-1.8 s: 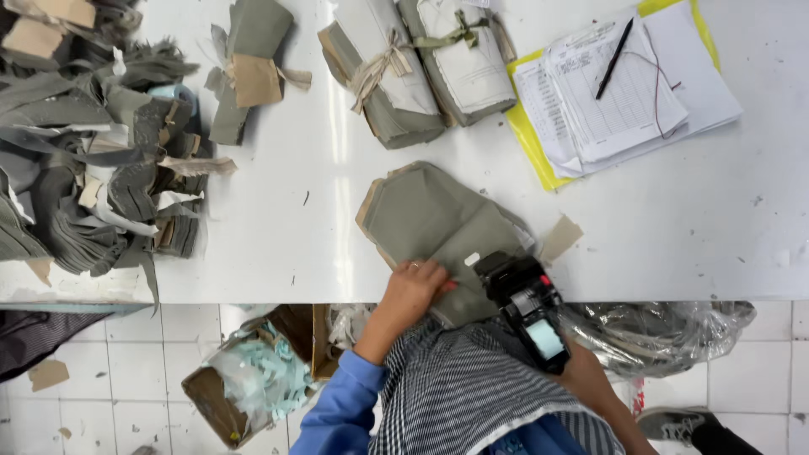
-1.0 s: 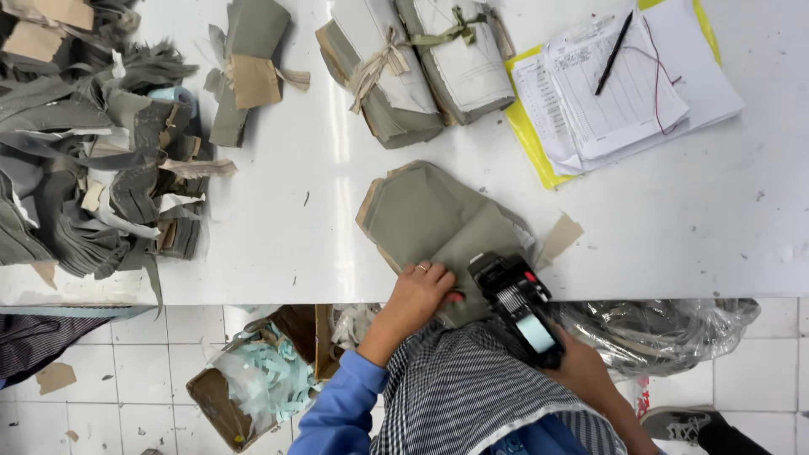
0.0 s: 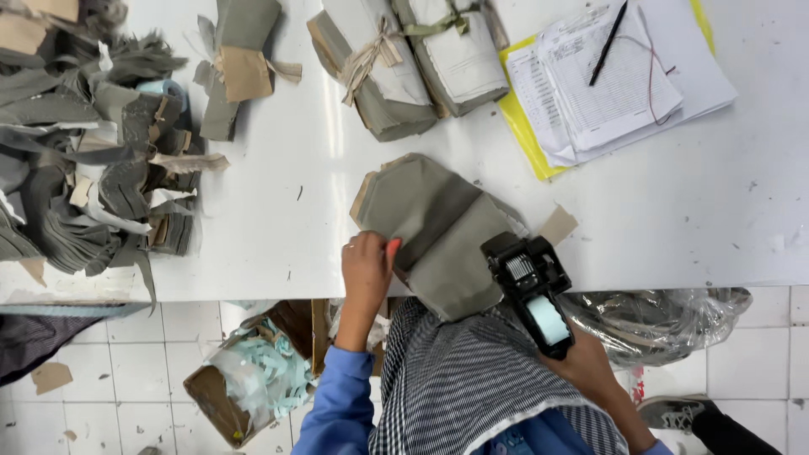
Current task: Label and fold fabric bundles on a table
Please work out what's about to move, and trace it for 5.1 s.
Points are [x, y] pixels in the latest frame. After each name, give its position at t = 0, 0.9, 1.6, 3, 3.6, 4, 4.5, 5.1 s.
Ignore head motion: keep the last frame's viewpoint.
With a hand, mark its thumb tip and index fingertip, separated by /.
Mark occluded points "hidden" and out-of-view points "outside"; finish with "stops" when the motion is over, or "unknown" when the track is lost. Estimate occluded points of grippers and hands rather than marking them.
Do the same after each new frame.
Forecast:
black label gun: [531, 291] [525, 299] [535, 302] [528, 298] [509, 305] [508, 304] [521, 310] [521, 308]
left hand: [399, 242]/[383, 251] [398, 246]/[383, 251] [446, 270]/[430, 273] [396, 244]/[381, 251] [463, 302]/[445, 283] [464, 312]/[446, 282] [456, 289]/[443, 287] [401, 250]/[387, 256]
right hand: [536, 354]/[549, 327] [529, 361]/[547, 313] [543, 366]/[557, 325] [534, 360]/[546, 333] [522, 366]/[536, 326] [519, 363]/[532, 329] [530, 372]/[544, 324] [530, 369]/[544, 320]

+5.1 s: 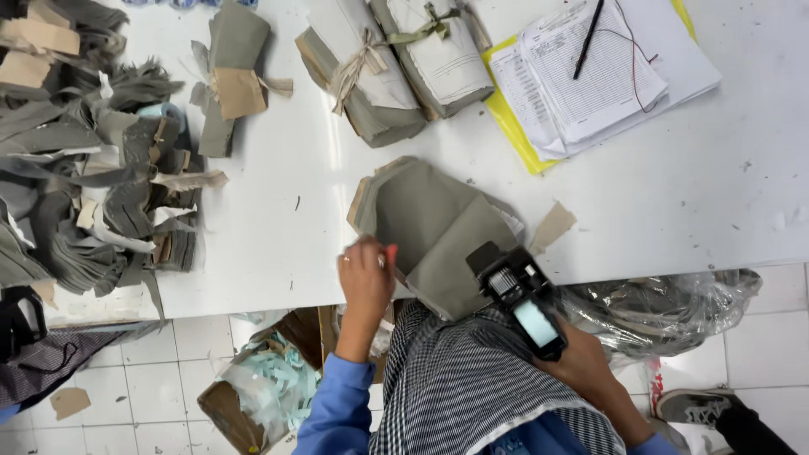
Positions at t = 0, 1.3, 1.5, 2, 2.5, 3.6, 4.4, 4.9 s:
left hand: [394, 247]/[380, 253] [415, 257]/[391, 260] [455, 281]/[441, 279] [431, 257]/[413, 264] [384, 247]/[373, 252] [455, 288]/[437, 289] [456, 296]/[440, 289] [443, 274]/[425, 278]
right hand: [532, 359]/[543, 309] [530, 357]/[542, 314] [531, 364]/[546, 318] [540, 358]/[553, 330] [538, 355]/[551, 336] [536, 372]/[549, 325] [533, 366]/[537, 319] [538, 361]/[550, 315]

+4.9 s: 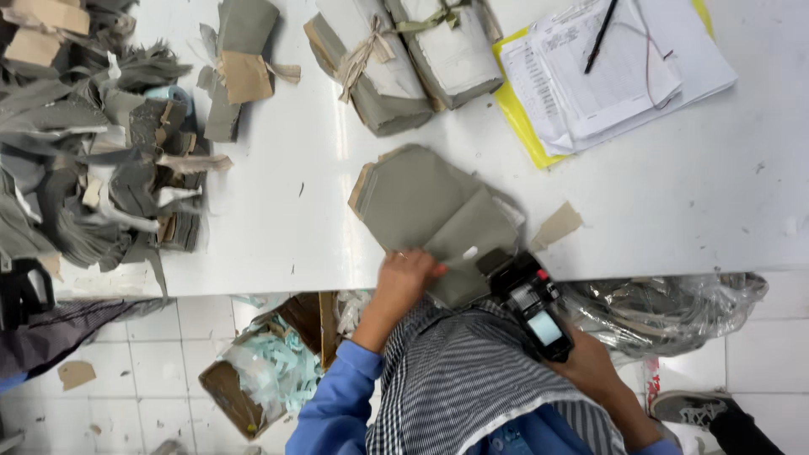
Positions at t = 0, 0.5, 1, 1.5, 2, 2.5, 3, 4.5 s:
black label gun: [528, 301] [534, 290] [521, 293] [508, 298] [501, 292] [510, 302] [525, 302] [505, 296]
left hand: [444, 267]/[425, 271] [405, 238]/[391, 245] [400, 241]/[384, 245] [446, 279]/[419, 273] [456, 300]/[440, 273] [452, 283]/[436, 280] [442, 273]/[429, 273] [430, 268]/[407, 263]
right hand: [536, 358]/[549, 313] [541, 353]/[553, 334] [534, 352]/[544, 304] [523, 355]/[534, 310] [520, 349]/[527, 309] [529, 362]/[536, 323] [538, 361]/[546, 319] [514, 350]/[523, 315]

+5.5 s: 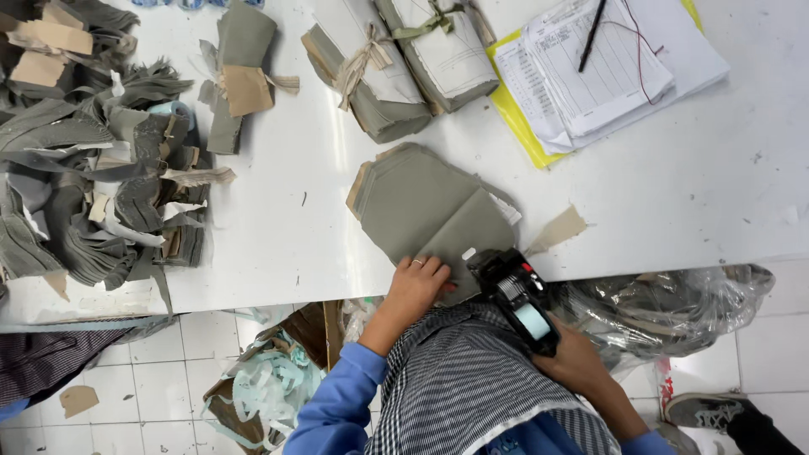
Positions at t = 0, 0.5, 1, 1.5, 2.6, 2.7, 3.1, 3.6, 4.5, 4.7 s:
black label gun: [516, 298] [530, 294] [530, 288] [515, 284] [525, 285] [523, 280] [536, 293] [513, 283] [568, 278] [577, 278]
left hand: [454, 282]/[439, 277] [439, 256]/[421, 260] [392, 238]/[381, 244] [386, 236]/[376, 242] [442, 265]/[424, 267] [390, 239]/[379, 242] [450, 276]/[437, 276] [390, 241]/[386, 243] [446, 286]/[447, 289] [456, 294]/[453, 296]
right hand: [534, 357]/[538, 310] [541, 354]/[548, 335] [540, 348]/[549, 323] [527, 341]/[534, 307] [537, 347]/[550, 333] [537, 340]/[545, 318] [547, 355]/[559, 336] [517, 333]/[531, 315] [551, 333]/[549, 319] [557, 330]/[557, 314]

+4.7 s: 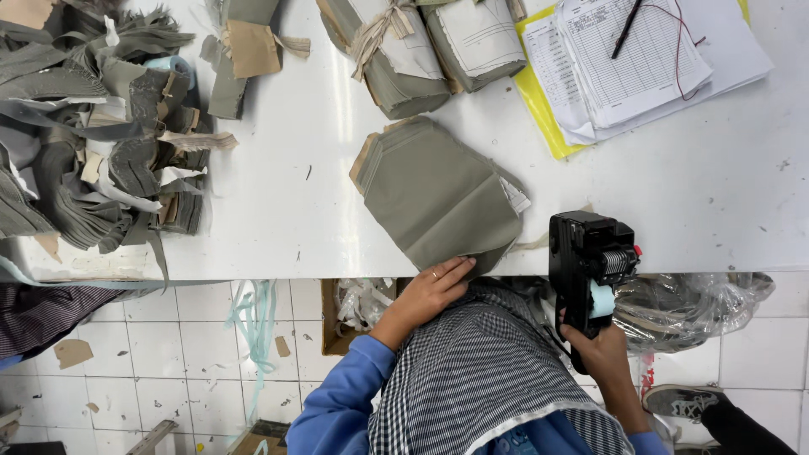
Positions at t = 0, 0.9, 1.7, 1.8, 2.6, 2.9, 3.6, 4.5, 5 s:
black label gun: [589, 278] [551, 273] [545, 269] [516, 271] [551, 281] [509, 272] [716, 202] [702, 205] [702, 205]
stack of olive fabric pieces with paper pattern: [439, 196] [439, 203] [440, 198] [441, 199] [443, 200] [442, 198] [431, 205] [410, 210] [409, 205]
left hand: [465, 286]/[461, 287] [374, 220]/[375, 206] [396, 220]/[387, 216] [443, 253]/[434, 248] [377, 218]/[370, 213] [454, 264]/[444, 260] [402, 240]/[388, 225] [406, 252]/[395, 205] [356, 182]/[329, 173]
right hand: [564, 329]/[564, 313] [556, 334]/[569, 311] [549, 331]/[560, 312] [525, 327]/[544, 299] [548, 337]/[563, 329] [521, 328]/[528, 290] [697, 226]/[779, 219] [463, 216]/[460, 216] [397, 211]/[385, 186]

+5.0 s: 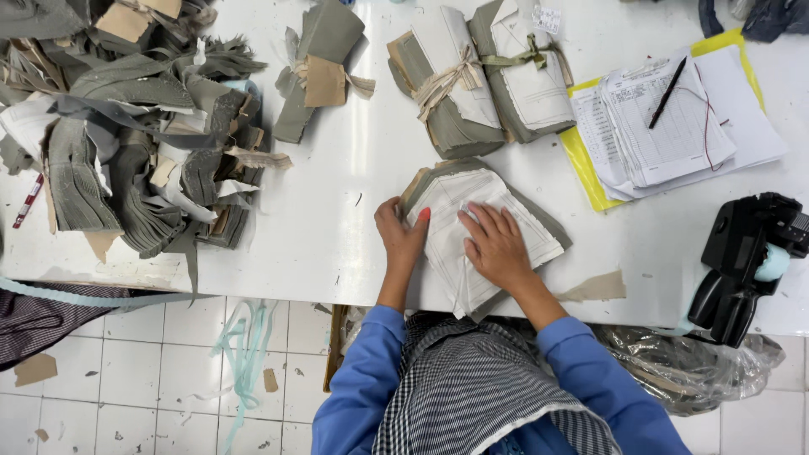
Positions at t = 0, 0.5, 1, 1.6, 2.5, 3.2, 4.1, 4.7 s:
stack of olive fabric pieces with paper pattern: [478, 235] [494, 230] [484, 208] [428, 234] [414, 236] [484, 241] [452, 248] [453, 258]
beige fabric tie strip: [592, 288] [592, 288] [592, 288] [592, 288] [592, 288] [592, 288] [528, 235] [486, 245]
left hand: [426, 208]/[398, 198] [460, 230]/[434, 220] [444, 230]/[420, 193] [406, 256]/[382, 239] [378, 244]/[403, 237] [470, 237]/[461, 227] [422, 259]/[459, 284] [500, 298]/[504, 253]
right hand: [467, 239]/[460, 214] [449, 282]/[471, 232] [492, 238]/[505, 197] [439, 215]/[469, 195] [404, 269]/[403, 234] [490, 271]/[492, 244] [448, 303]/[455, 270] [512, 276]/[514, 272]

